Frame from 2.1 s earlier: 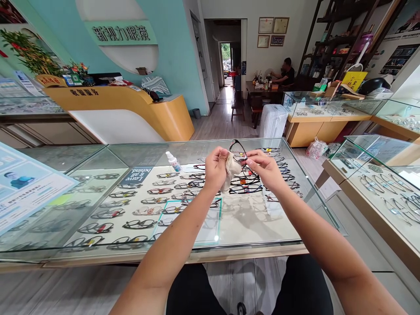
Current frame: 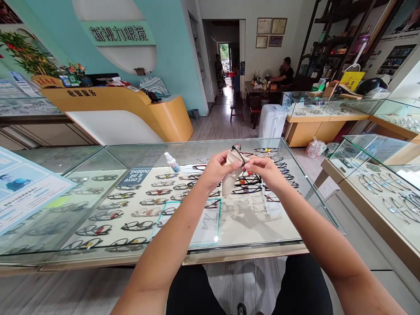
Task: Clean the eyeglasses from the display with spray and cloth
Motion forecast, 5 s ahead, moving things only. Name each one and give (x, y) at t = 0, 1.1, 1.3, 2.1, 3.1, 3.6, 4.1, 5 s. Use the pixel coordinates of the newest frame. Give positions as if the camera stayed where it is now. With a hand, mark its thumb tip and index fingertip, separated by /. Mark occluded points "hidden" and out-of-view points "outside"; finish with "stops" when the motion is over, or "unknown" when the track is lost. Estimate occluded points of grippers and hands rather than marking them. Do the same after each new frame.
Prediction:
beige cleaning cloth: (230, 172) (234, 171) (233, 177) (239, 170) (239, 171) (237, 175) (241, 170) (232, 169)
left hand: (245, 165)/(239, 161) (248, 162)/(239, 163) (245, 158)/(236, 165) (247, 163)/(240, 155) (239, 155)/(236, 154) (249, 165)/(238, 161) (242, 158)/(240, 158) (221, 140)/(222, 155)

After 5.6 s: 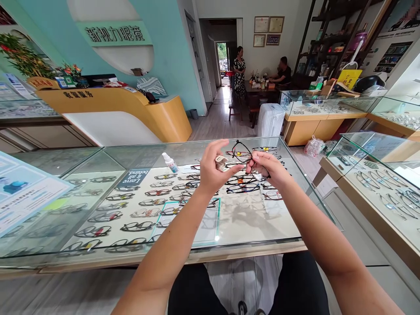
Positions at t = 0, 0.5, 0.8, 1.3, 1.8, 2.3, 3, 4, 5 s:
black-framed eyeglasses: (241, 154) (240, 152) (238, 158) (239, 165) (242, 150) (240, 158) (235, 139) (233, 93) (233, 96)
beige cleaning cloth: (221, 163) (227, 167) (221, 161) (217, 157) (208, 151) (224, 160) (202, 148) (180, 114) (183, 117)
left hand: (244, 165)/(230, 147) (213, 143)/(218, 147) (211, 145)/(217, 149) (203, 143)/(210, 150) (223, 147)/(217, 146) (247, 169)/(237, 148) (231, 146)/(206, 131) (219, 109)/(195, 86) (219, 107)/(198, 93)
right hand: (251, 156)/(251, 166) (243, 161)/(246, 167) (233, 172)/(236, 174) (230, 177)/(233, 179) (244, 159)/(244, 165) (247, 161)/(252, 169) (253, 153)/(264, 134) (259, 110)/(273, 88) (260, 110)/(271, 92)

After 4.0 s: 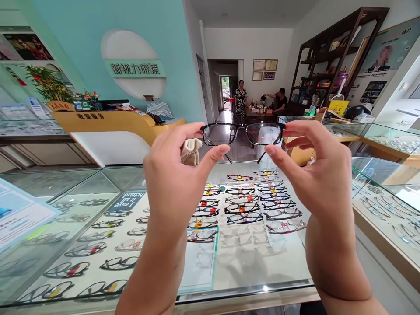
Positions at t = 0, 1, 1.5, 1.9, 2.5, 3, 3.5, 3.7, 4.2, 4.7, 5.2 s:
right hand: (267, 149)/(279, 129) (267, 147)/(276, 130) (266, 148)/(274, 133) stops

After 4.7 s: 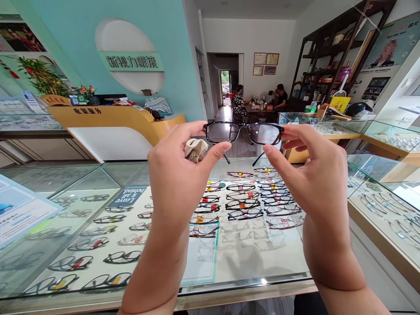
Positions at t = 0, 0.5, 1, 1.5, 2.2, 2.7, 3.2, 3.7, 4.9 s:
black-framed eyeglasses: (243, 132) (243, 132) (247, 132) (248, 132) (244, 130) (251, 128) (245, 123) (237, 123) (243, 126)
beige cleaning cloth: (196, 150) (196, 150) (201, 147) (202, 147) (197, 146) (203, 146) (198, 146) (194, 153) (192, 150)
left hand: (231, 141)/(210, 125) (230, 142)/(210, 125) (231, 141)/(214, 129) (233, 141)/(216, 130) (232, 138)/(210, 124) (235, 140)/(219, 126) (235, 134)/(208, 113) (234, 144)/(190, 106) (234, 145)/(200, 107)
right hand: (267, 147)/(277, 133) (267, 147)/(277, 134) (271, 146)/(280, 130) (271, 144)/(279, 128) (268, 144)/(273, 130) (275, 139)/(286, 117) (275, 141)/(284, 110) (267, 140)/(274, 117) (297, 126)/(288, 127)

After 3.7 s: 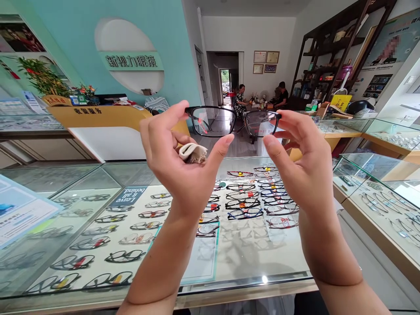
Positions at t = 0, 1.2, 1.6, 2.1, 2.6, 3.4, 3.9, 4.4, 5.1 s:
black-framed eyeglasses: (236, 122) (243, 125) (244, 126) (247, 126) (249, 128) (247, 123) (263, 136) (270, 162) (246, 215)
beige cleaning cloth: (192, 153) (191, 150) (190, 150) (195, 150) (195, 151) (210, 166) (231, 196) (218, 197) (207, 179)
left hand: (233, 143)/(188, 105) (233, 144)/(199, 106) (240, 148)/(200, 106) (241, 148)/(205, 110) (245, 149)/(208, 117) (222, 134)/(208, 126) (235, 132)/(251, 154) (230, 167)/(226, 176) (218, 169)/(210, 180)
right hand: (267, 140)/(274, 116) (298, 125)/(289, 126) (297, 123)/(289, 125) (298, 123)/(294, 123) (299, 124)/(293, 124) (295, 131)/(286, 121) (259, 159)/(254, 158) (269, 170)/(270, 166) (248, 219)/(250, 215)

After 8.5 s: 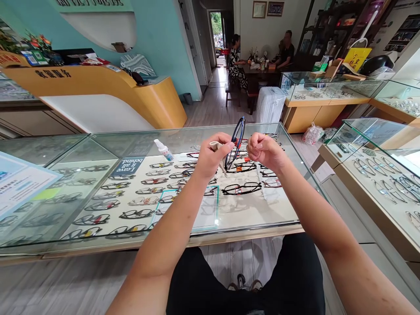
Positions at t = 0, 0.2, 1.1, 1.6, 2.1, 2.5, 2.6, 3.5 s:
blue-framed eyeglasses: (235, 144) (239, 145) (242, 149) (241, 149) (239, 147) (237, 141) stops
left hand: (235, 144)/(229, 149) (239, 147)/(233, 150) (242, 148)/(238, 151) (242, 149)/(237, 152) (241, 148)/(235, 152) (237, 142)/(234, 146) stops
right hand: (254, 148)/(257, 147) (250, 148)/(253, 147) (248, 144)/(251, 146) (245, 146)/(251, 147) (244, 149)/(248, 149) (248, 144)/(251, 145) (250, 145)/(252, 146) (245, 149)/(252, 150)

